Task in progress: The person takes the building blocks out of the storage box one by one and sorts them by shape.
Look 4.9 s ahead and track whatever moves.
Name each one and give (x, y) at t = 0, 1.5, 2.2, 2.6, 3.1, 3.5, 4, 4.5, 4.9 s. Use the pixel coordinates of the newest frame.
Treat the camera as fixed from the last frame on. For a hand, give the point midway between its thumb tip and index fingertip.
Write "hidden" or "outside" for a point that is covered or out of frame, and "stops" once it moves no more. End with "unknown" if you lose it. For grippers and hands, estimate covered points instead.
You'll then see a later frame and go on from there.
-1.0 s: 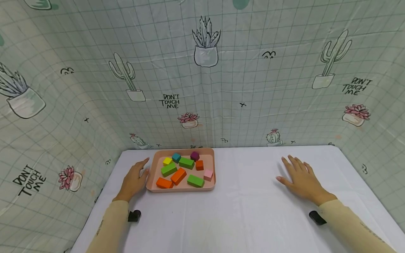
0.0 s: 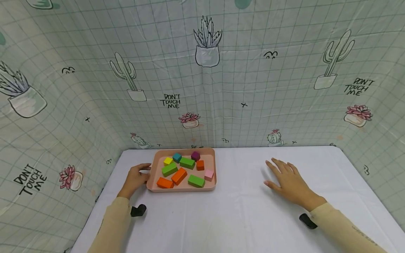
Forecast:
pink cube: (209, 174) (209, 174) (209, 174) (207, 174) (206, 174) (213, 168) (232, 163) (238, 161) (236, 159)
right hand: (266, 171) (216, 173) (208, 171) (208, 172) (207, 174) (212, 166) (232, 162) (238, 159) (236, 157)

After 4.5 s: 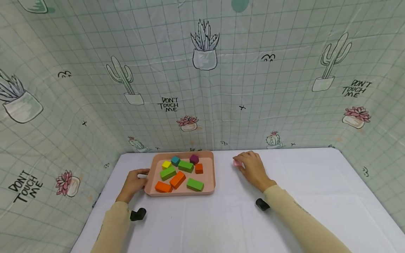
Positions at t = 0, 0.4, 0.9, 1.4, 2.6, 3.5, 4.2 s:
right hand: (237, 162) (235, 159) (234, 160) (234, 160) (216, 162) (204, 175) (197, 182)

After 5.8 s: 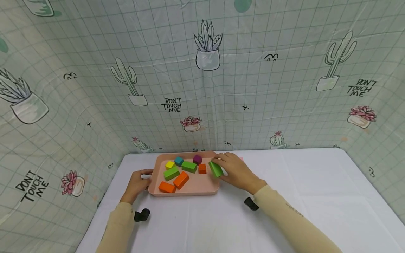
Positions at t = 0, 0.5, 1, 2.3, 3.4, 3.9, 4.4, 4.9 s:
green rectangular block: (216, 169) (235, 173) (241, 179) (241, 182) hidden (242, 180) stops
right hand: (217, 169) (236, 172) (242, 178) (242, 181) (218, 171) (208, 168) (204, 167) (202, 168)

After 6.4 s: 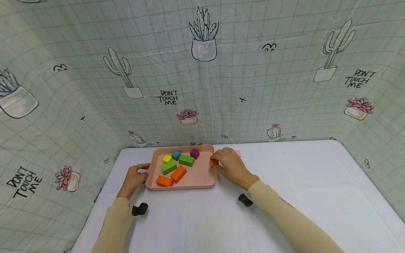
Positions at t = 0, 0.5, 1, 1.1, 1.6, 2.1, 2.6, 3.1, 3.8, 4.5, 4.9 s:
orange cube: (214, 162) (238, 155) (251, 155) (251, 155) (248, 155) stops
right hand: (214, 164) (238, 155) (251, 154) (251, 154) (247, 154) (246, 154) (245, 154) (246, 154) (215, 152) (199, 155) (196, 154)

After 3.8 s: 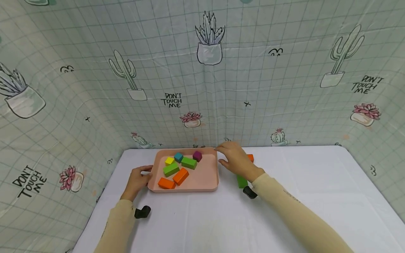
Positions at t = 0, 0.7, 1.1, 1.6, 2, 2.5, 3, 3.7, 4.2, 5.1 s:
purple cube: (197, 156) (197, 156) (197, 157) (197, 157) (197, 158) (199, 161) (203, 161) (222, 158) (251, 157) (262, 160)
right hand: (218, 155) (202, 157) (199, 156) (199, 156) (199, 157) (201, 161) (204, 163) (223, 157) (252, 157) (263, 159)

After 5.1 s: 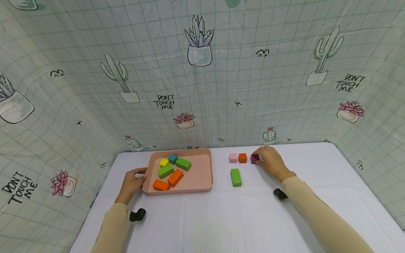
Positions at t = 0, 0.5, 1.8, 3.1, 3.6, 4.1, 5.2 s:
right hand: (255, 157) (253, 156) (254, 156) (250, 155) (207, 165) (186, 172) (174, 176)

